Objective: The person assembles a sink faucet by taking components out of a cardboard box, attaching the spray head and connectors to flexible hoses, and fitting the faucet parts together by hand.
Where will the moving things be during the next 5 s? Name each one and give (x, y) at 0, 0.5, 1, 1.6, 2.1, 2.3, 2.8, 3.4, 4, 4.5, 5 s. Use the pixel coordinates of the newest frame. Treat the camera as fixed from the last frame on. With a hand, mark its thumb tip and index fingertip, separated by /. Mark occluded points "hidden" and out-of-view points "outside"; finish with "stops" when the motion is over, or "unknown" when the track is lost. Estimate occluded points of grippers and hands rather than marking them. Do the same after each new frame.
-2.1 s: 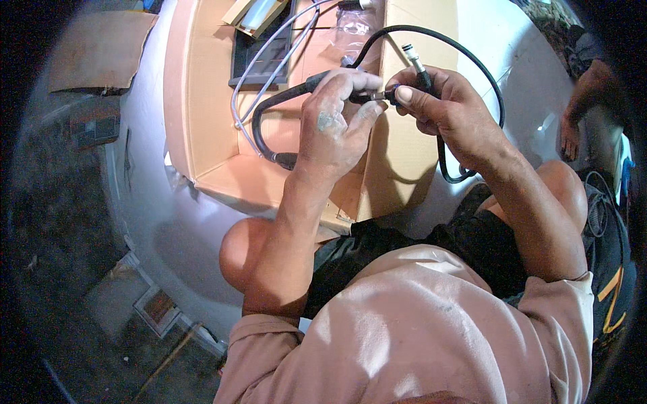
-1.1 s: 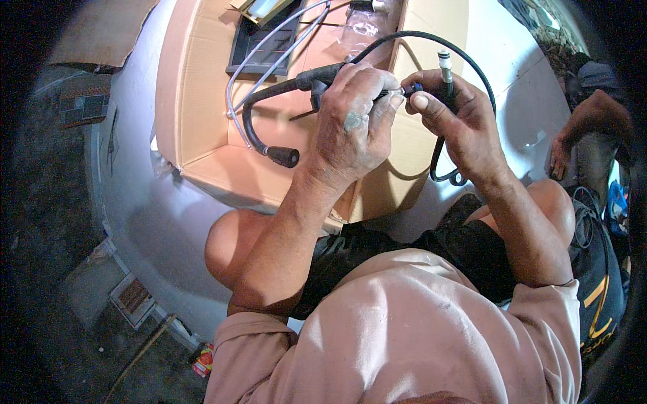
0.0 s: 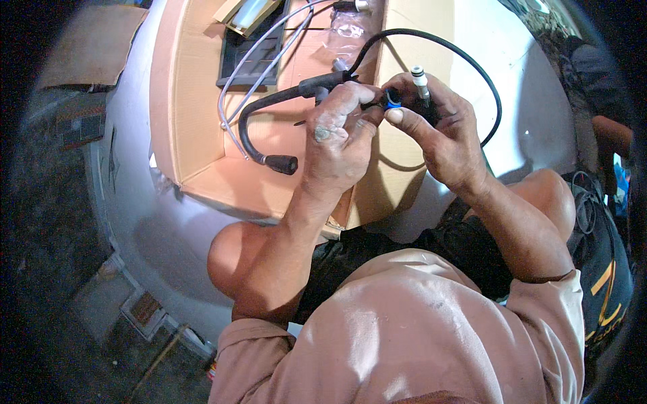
long black faucet hose with white tip: (470, 58) (408, 41) (413, 38) (471, 64) (463, 34) (460, 35) (463, 27) (442, 32) (448, 29) (483, 34) (492, 39)
short black hose with blue-clip connector: (391, 98) (393, 98) (414, 108) (373, 95) (394, 122) (391, 126) (380, 119) (371, 103) (360, 122) stops
grey braided supply hose with blue band: (275, 63) (275, 63) (275, 63) (275, 63) (275, 63) (275, 63) (275, 63) (275, 63) (275, 63) (295, 52) (261, 18)
grey braided supply hose: (249, 52) (249, 52) (249, 52) (249, 52) (249, 52) (249, 52) (249, 52) (249, 52) (249, 52) (267, 46) (235, 34)
left hand: (374, 112)/(379, 102) (383, 109)/(395, 93) (417, 127)/(406, 104) (378, 105)/(378, 90) (396, 133)/(397, 113) (388, 134)/(394, 112) (370, 129)/(385, 104) (373, 124)/(382, 94) (284, 102)/(277, 100) (248, 101)/(233, 85) (232, 55)/(231, 55)
right hand: (388, 116)/(388, 95) (424, 76)/(406, 66) (436, 59)/(418, 51) (422, 68)/(415, 60) (507, 31)/(494, 18) (498, 37)/(488, 24) (509, 24)/(493, 15) (409, 89)/(404, 82) (399, 102)/(396, 93) (434, 127)/(432, 117) (435, 128)/(433, 117)

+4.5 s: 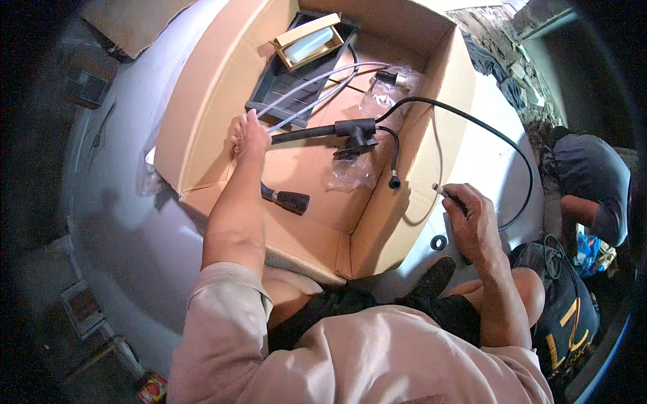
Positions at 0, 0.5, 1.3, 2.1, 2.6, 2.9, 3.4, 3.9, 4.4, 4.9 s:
long black faucet hose with white tip: (500, 135) (506, 140) (491, 140) (490, 143) (473, 120) (479, 124) (505, 135) (514, 121) (533, 153) (519, 157)
short black hose with blue-clip connector: (394, 182) (394, 182) (394, 182) (394, 182) (394, 182) (394, 182) (394, 182) (394, 182) (382, 163) (413, 138)
grey braided supply hose with blue band: (319, 100) (310, 57) hidden (411, 181) (428, 166) (434, 178) (452, 200) (451, 204) (418, 247) (400, 269)
grey braided supply hose: (299, 86) (282, 63) hidden (315, 87) (286, 66) (302, 71) (324, 86) stops
left hand: (263, 132)/(254, 111) (274, 82)/(271, 81) unknown
right hand: (448, 199)/(446, 191) (450, 200)/(448, 191) (536, 130)/(508, 125) (512, 149)/(498, 136) (519, 146)/(508, 142) (516, 150)/(505, 145) (538, 161)/(519, 155) (544, 152)/(526, 149) (466, 170)/(450, 181) (445, 199)/(438, 214)

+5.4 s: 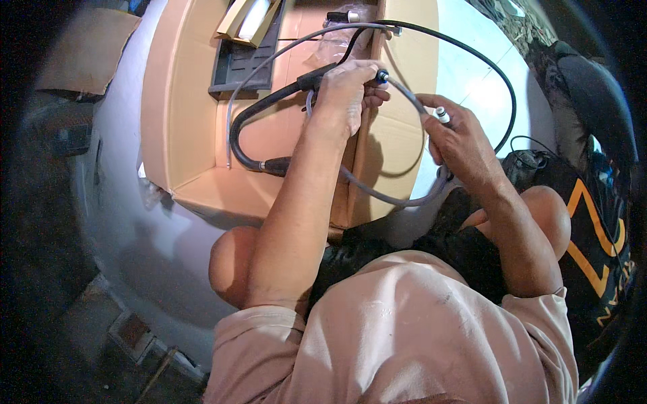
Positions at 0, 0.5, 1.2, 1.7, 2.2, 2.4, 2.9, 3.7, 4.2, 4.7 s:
long black faucet hose with white tip: (490, 64) (471, 40) (492, 43) (507, 53) (503, 53) (492, 39) (474, 38) (480, 37) (490, 42) (489, 43)
short black hose with blue-clip connector: (381, 76) (383, 62) (380, 73) (374, 75) (386, 76) (387, 77) (384, 74) (382, 72) stops
grey braided supply hose with blue band: (399, 202) (414, 187) (417, 182) (414, 181) (417, 176) (413, 175) (410, 176) (412, 173) (409, 188) (414, 202)
left hand: (377, 71)/(378, 69) (391, 69)/(383, 54) (384, 83)/(384, 72) (373, 86)/(372, 78) (375, 91)/(383, 76) (377, 90)/(385, 73) (382, 87)/(383, 72) (381, 83)/(383, 73) (381, 83)/(383, 71) (378, 83)/(374, 70)
right hand: (425, 115)/(418, 119) (445, 79)/(434, 72) (428, 79)/(428, 82) (427, 89)/(424, 91) (421, 85)/(421, 88) (416, 85)/(414, 85) (411, 81)/(413, 85) (407, 74)/(407, 75) (411, 78)/(410, 80) (422, 84)/(423, 87)

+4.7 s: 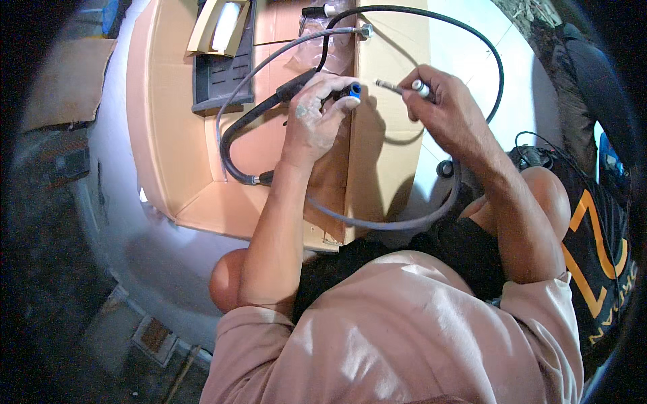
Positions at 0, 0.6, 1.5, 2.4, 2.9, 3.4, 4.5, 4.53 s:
long black faucet hose with white tip: (483, 38) (481, 57) (478, 74) (466, 75) (476, 72) (480, 74) (470, 75) (470, 75)
short black hose with blue-clip connector: (354, 91) (321, 124) (333, 122) (336, 112) (327, 114) (332, 115) (317, 102) (318, 102)
grey braided supply hose with blue band: (402, 225) (410, 242) (392, 241) (390, 236) (402, 235) (404, 235) (395, 233) (396, 234)
left hand: (358, 96)/(353, 82) (324, 130)/(328, 118) (334, 126)/(336, 117) (338, 119)/(338, 105) (329, 119)/(332, 109) (334, 121)/(334, 107) (317, 109)/(319, 93) (318, 109)/(321, 92)
right hand: (407, 94)/(409, 95) (390, 150)/(390, 142) (377, 135)/(373, 130) (370, 128)/(371, 135) (384, 120)/(389, 130) (380, 122)/(388, 128) (379, 127)/(364, 117) (378, 127)/(363, 118)

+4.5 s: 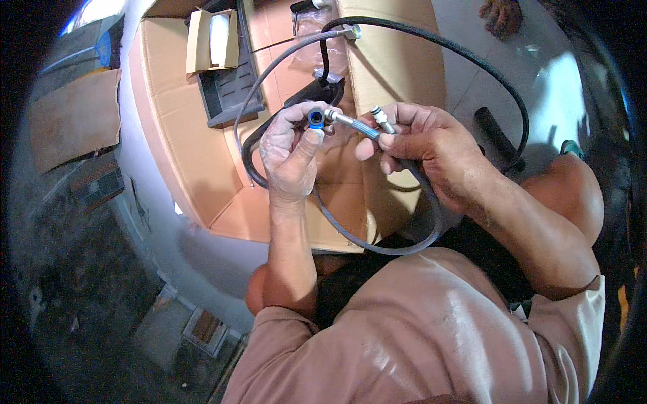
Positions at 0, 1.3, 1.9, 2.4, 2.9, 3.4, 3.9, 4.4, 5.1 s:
long black faucet hose with white tip: (481, 63) (526, 56) (513, 51) (492, 48) (519, 49) (543, 32) (520, 0) outside outside
short black hose with blue-clip connector: (315, 119) (366, 138) (374, 139) (372, 134) (374, 133) (368, 113) (362, 119) (367, 121) (371, 119)
grey braided supply hose with blue band: (406, 250) (415, 263) (417, 259) (418, 253) (419, 256) (416, 258) (421, 252) (423, 250) (423, 246)
left hand: (316, 129)/(319, 106) (363, 142)/(360, 123) (365, 141)/(367, 125) (363, 133)/(366, 121) (370, 134)/(366, 117) (373, 114)/(362, 94) (367, 118)/(361, 96) (370, 117)/(368, 97) (373, 113)/(372, 97)
right hand: (382, 138)/(365, 129) (397, 144)/(396, 141) (399, 138)/(402, 132) (392, 126)/(394, 122) (403, 127)/(402, 120) (429, 181)/(432, 163) (438, 187)/(442, 172) (440, 182)/(441, 168) (436, 184)/(435, 162)

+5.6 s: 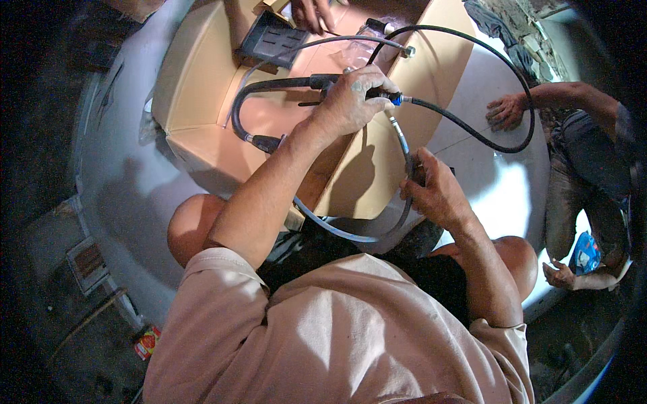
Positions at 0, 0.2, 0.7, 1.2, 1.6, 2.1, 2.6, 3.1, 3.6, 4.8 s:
long black faucet hose with white tip: (505, 61) (502, 53) (458, 32) outside stops
short black hose with blue-clip connector: (395, 99) (395, 96) (368, 103) (367, 13) stops
grey braided supply hose with blue band: (368, 239) (364, 240) (365, 242) (352, 241) (355, 230) (361, 222) (356, 187) (354, 177) (346, 192) (347, 190)
left hand: (392, 106)/(394, 96) (394, 102)/(399, 92) (372, 109)/(387, 95) (335, 102)/(323, 87) (292, 136)/(287, 131) (260, 110)/(251, 108) (251, 51)/(286, 44) (300, 100)/(328, 73) (232, 52)/(274, 43) (271, 54)/(295, 49)
right hand: (406, 181)/(410, 170) (404, 180)/(408, 170) (404, 180)/(414, 180) (398, 182)/(407, 180) (404, 178)/(412, 178) (426, 173)/(430, 153) (448, 155)/(447, 159) (444, 163)/(444, 158) (449, 146)/(444, 148) (440, 147)/(439, 149)

